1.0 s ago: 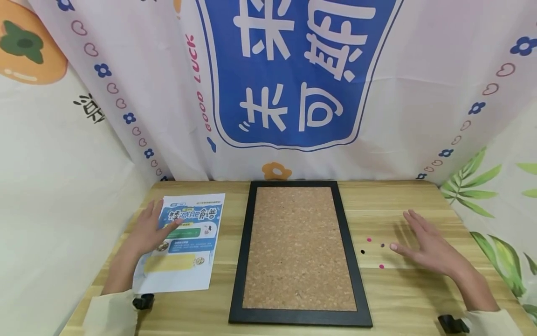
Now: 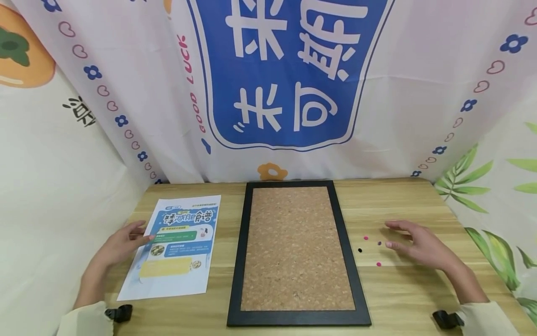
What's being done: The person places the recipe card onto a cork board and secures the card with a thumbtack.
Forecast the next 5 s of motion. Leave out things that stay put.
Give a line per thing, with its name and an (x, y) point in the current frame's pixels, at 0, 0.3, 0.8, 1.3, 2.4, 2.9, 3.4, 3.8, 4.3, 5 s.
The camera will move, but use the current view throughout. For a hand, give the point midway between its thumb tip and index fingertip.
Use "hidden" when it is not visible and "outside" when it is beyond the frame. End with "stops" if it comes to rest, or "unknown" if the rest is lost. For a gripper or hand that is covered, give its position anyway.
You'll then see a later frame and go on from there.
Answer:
printed recipe card: (174, 245) (177, 245) (182, 248) (185, 249) (186, 249) (187, 250) (188, 247) (187, 240) (179, 229) (198, 220)
purple thumbtack: (379, 244) (379, 244) (379, 244) (379, 244) (378, 247) (378, 246) (376, 239) (372, 233) (370, 230) (360, 224)
left hand: (142, 227) (143, 229) (145, 230) (145, 232) (148, 231) (148, 231) (150, 226) (147, 221) (136, 214) (155, 207)
right hand: (377, 232) (374, 235) (374, 237) (372, 238) (368, 247) (368, 247) (368, 240) (364, 234) (361, 228) (352, 222)

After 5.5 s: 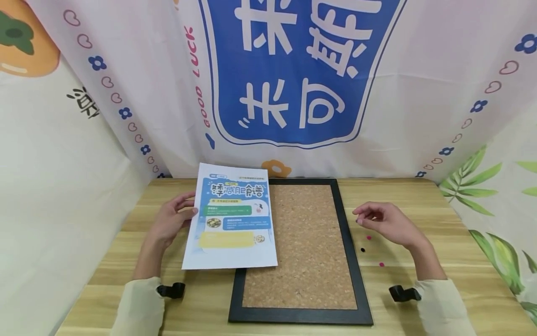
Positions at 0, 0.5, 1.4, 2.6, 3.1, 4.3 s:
printed recipe card: (232, 216) (258, 217) (285, 223) (295, 234) stops
purple thumbtack: (357, 220) (353, 221) (341, 218) (325, 216) (314, 215) (288, 206)
left hand: (189, 200) (217, 200) (244, 203) (256, 213) stops
right hand: (349, 218) (346, 219) (334, 215) (316, 215) (307, 214) (280, 204)

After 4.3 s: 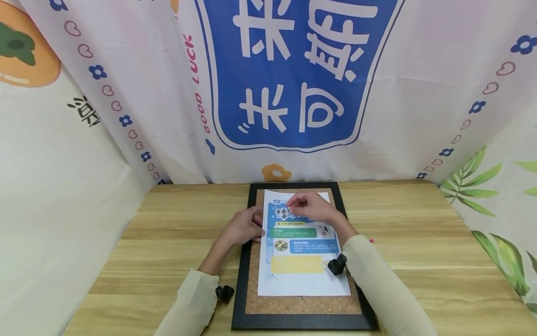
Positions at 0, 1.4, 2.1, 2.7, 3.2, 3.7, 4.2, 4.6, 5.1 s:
purple thumbtack: (289, 210) (281, 201) (276, 199) (273, 197) stops
right hand: (281, 208) (272, 200) (267, 197) stops

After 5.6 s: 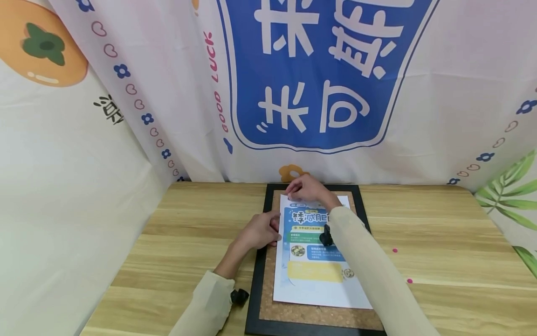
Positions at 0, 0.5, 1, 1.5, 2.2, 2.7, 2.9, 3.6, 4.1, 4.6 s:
right hand: (280, 194) (280, 194) (280, 194) (280, 194) (282, 195) (297, 201) (304, 205) (337, 219) (352, 224) (371, 234)

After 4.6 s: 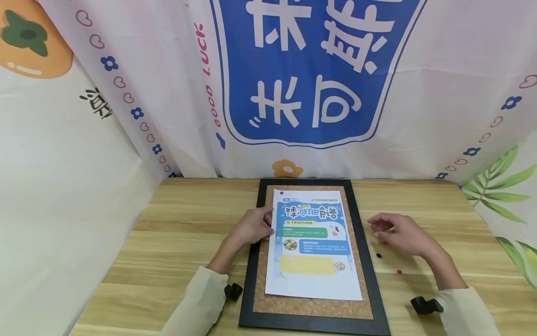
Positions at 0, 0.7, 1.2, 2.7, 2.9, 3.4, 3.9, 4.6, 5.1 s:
pink thumbtack: (384, 243) (386, 244) (385, 244) (368, 227) (363, 225) (354, 215) (346, 206) (342, 202) (338, 196)
right hand: (362, 228) (375, 242) (375, 244) (358, 227) (354, 224) (346, 215) (338, 206) (333, 201) (330, 196)

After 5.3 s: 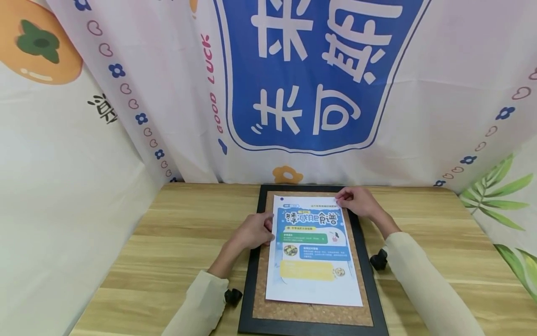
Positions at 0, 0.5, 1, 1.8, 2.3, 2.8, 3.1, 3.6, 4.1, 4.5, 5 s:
right hand: (329, 200) (327, 198) (325, 198) (324, 198) (324, 198) (324, 195) (324, 194) (325, 194) (326, 197) (327, 199) (339, 204)

